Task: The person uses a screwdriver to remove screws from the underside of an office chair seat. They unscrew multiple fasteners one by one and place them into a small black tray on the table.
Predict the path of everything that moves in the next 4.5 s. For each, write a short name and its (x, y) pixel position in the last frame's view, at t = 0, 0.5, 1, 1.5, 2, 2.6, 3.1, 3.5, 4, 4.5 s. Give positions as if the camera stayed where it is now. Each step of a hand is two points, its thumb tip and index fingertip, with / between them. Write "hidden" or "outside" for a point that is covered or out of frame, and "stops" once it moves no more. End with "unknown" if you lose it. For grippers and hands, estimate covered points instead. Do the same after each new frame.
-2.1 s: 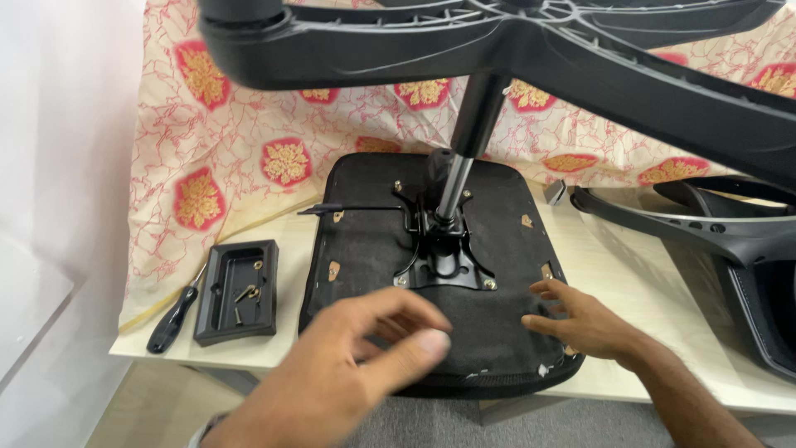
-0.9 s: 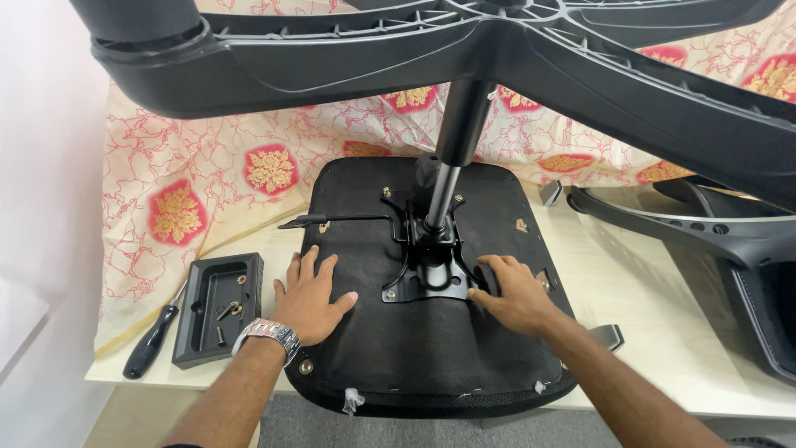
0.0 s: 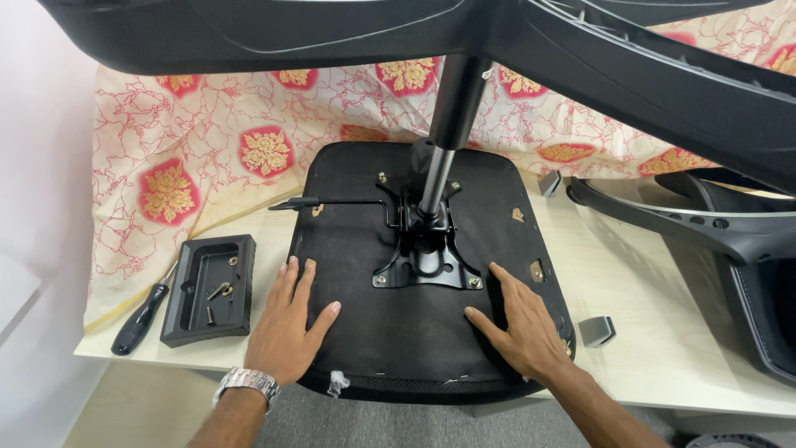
black-handled screwdriver: (151, 306) (151, 306) (155, 288) (149, 288) (233, 268) (449, 290) (499, 275) (462, 267) (326, 295) (398, 307)
left hand: (335, 308)/(308, 263) (272, 332)/(258, 312) (158, 321)/(130, 310) (154, 319)/(143, 328) (237, 297)/(247, 308) (453, 346)/(438, 341) (362, 339)/(312, 281) (312, 359)/(278, 294) (305, 363)/(281, 290) (313, 364)/(284, 285)
right hand: (471, 315)/(499, 271) (476, 312)/(498, 271) (482, 299)/(500, 272) (481, 296)/(499, 273) (463, 306)/(486, 268) (433, 289)/(421, 290) (501, 293)/(500, 279) (467, 284)/(473, 267) (333, 318)/(338, 297) (418, 320)/(424, 307)

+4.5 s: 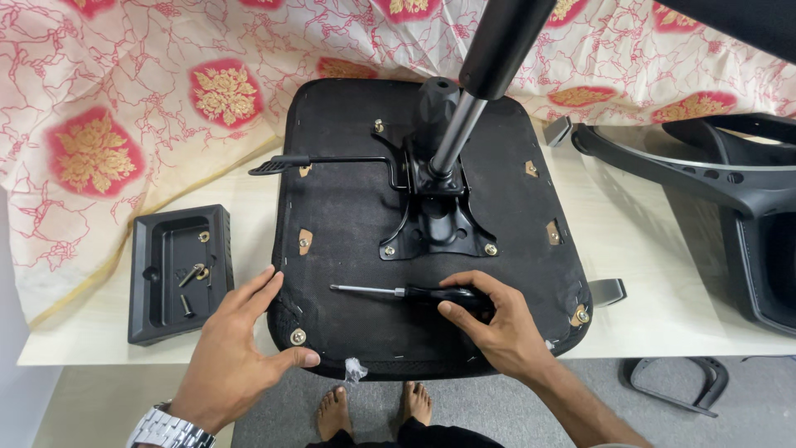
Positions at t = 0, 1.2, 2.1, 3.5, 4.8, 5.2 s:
black-handled screwdriver: (423, 294) (377, 290) (331, 321) (287, 338) (276, 332) (274, 359)
left hand: (323, 359)/(278, 268) (303, 349)/(283, 267) (301, 345)/(281, 264) (295, 331)/(283, 264) stops
right hand: (440, 305)/(441, 288) (391, 276)/(391, 273) (343, 313)/(359, 291) (312, 305)/(368, 289) (294, 328)/(303, 306) (249, 299)/(276, 255)

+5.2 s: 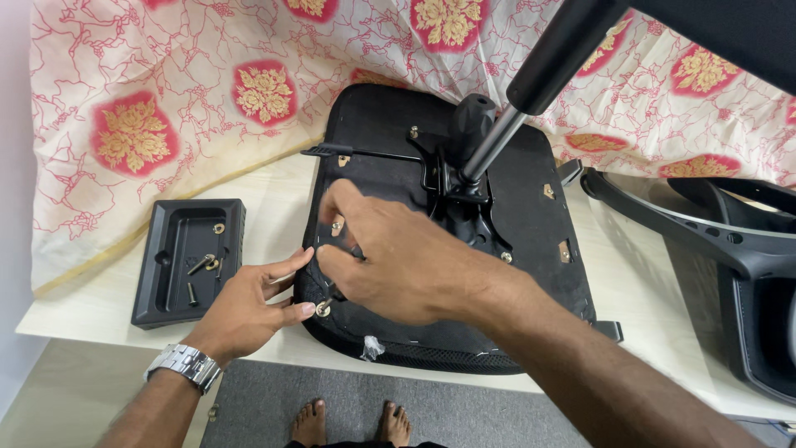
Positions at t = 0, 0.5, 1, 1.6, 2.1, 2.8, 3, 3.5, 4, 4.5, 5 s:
black-handled screwdriver: (338, 286) (335, 265) (346, 256) (328, 257) (317, 279) (329, 262) (328, 272) (330, 264) (321, 261) (323, 252) (330, 249)
screw with brass washer: (323, 309) (322, 309) hidden hidden (321, 312) (315, 314) (314, 317) (317, 319) (311, 321) (312, 316) (314, 312)
left hand: (313, 311)/(313, 250) (312, 314)/(314, 248) (334, 307)/(341, 260) (342, 302)/(327, 276) (338, 225)/(362, 202) (361, 263)/(369, 268) (343, 279)/(357, 254) (347, 282)/(364, 232) (353, 273)/(335, 233) (360, 266)/(328, 223) (341, 225)/(343, 203)
right hand: (305, 250)/(327, 220) (329, 295)/(326, 252) (355, 248)/(358, 172) (312, 281)/(320, 227) (317, 266)/(339, 207) (319, 309)/(317, 285) (317, 312)/(309, 293) (318, 306)/(330, 234) (313, 294)/(322, 235) (311, 294)/(310, 258) (313, 281)/(331, 250)

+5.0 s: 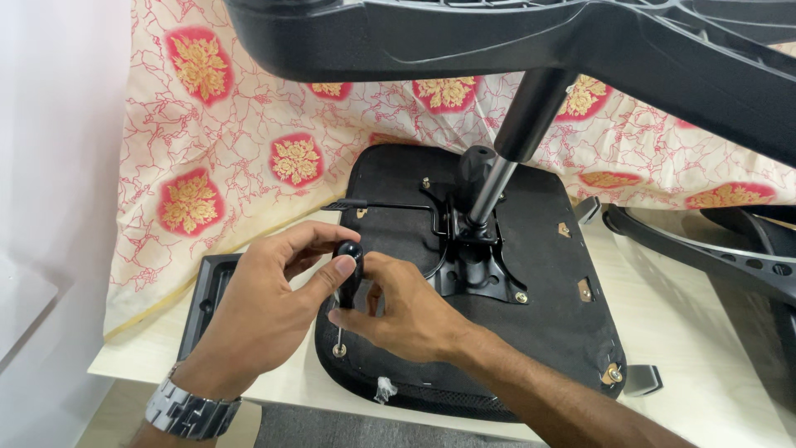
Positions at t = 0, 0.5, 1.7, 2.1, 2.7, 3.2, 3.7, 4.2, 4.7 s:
black-handled screwdriver: (346, 286) (349, 291) (346, 305) (339, 309) (335, 296) (332, 296) (332, 303) (345, 298) (337, 297)
left hand: (352, 264)/(356, 245) (352, 276)/(356, 250) (365, 310)/(339, 291) (342, 293)/(365, 262) (349, 284)/(342, 250) (341, 286)/(333, 254) (346, 291)/(345, 261) (338, 282)/(355, 245) (334, 277)/(347, 245)
right hand: (333, 316)/(348, 288) (338, 316)/(350, 295) (331, 352)/(329, 292) (336, 322)/(332, 269) (338, 315)/(331, 282) (334, 316)/(330, 286) (340, 312)/(330, 276) (346, 306)/(340, 271) (339, 315)/(340, 249)

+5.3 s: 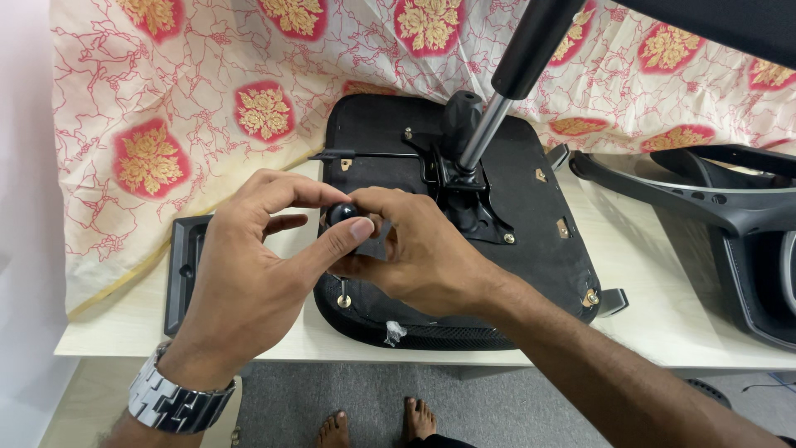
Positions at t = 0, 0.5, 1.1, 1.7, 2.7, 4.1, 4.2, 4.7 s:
black-handled screwdriver: (342, 236) (344, 240) (340, 244) (349, 252) (345, 255) (354, 248) (354, 249) (348, 252)
left hand: (361, 227)/(343, 203) (361, 233)/(349, 203) (377, 251)/(349, 220) (353, 240)/(363, 208) (356, 235)/(341, 206) (342, 214)/(351, 192) (357, 225)/(362, 189) (362, 230)/(356, 203)
right hand: (335, 269)/(338, 237) (340, 270)/(336, 233) (339, 295)/(328, 267) (342, 276)/(318, 225) (339, 274)/(331, 184) (356, 260)/(354, 164) (348, 263)/(341, 163) (334, 267)/(338, 169)

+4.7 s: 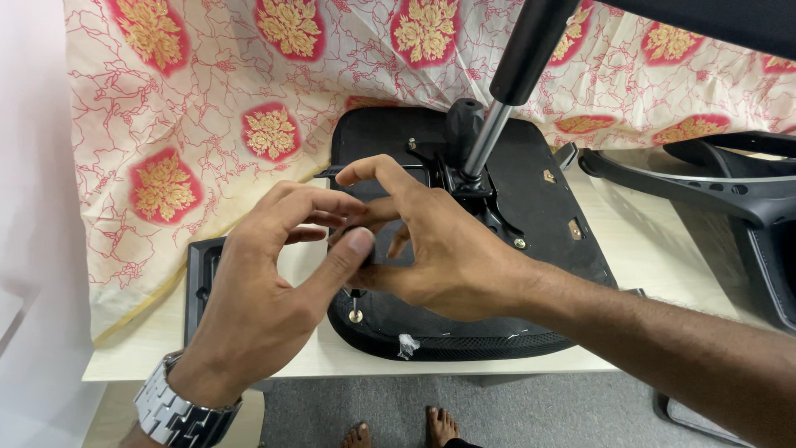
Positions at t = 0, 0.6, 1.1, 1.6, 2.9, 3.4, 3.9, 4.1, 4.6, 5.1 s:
left hand: (370, 244)/(363, 217) (364, 243)/(359, 207) (350, 230)/(345, 204) (361, 229)/(342, 204) (388, 248)/(369, 224) (387, 239)/(350, 215) (374, 231)/(357, 220) (379, 231)/(345, 227) (385, 238)/(330, 229) (361, 223)/(354, 212)
right hand: (345, 281)/(344, 184) (347, 271)/(338, 148) (356, 270)/(342, 149) (355, 272)/(346, 162) (358, 296)/(346, 180) (354, 292)/(367, 167) (349, 288)/(356, 169) (361, 274)/(360, 180) (351, 281)/(359, 188) (353, 273)/(356, 196)

